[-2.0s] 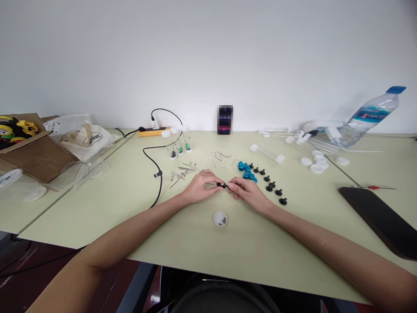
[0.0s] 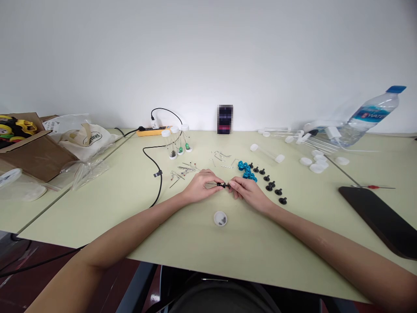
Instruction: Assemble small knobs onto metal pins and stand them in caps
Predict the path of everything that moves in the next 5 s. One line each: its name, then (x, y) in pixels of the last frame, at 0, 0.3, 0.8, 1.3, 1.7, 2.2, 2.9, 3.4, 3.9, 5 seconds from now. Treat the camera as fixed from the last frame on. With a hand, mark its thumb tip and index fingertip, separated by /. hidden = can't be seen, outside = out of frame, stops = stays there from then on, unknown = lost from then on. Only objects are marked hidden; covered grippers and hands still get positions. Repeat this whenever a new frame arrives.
left hand: (223, 187)/(226, 183) (223, 187)/(226, 184) (223, 188)/(226, 184) (223, 188)/(226, 184) (223, 188)/(226, 185) (223, 188)/(226, 185) (223, 188)/(226, 184) (223, 188)/(223, 182) (224, 187)/(224, 182) (217, 178)/(223, 181)

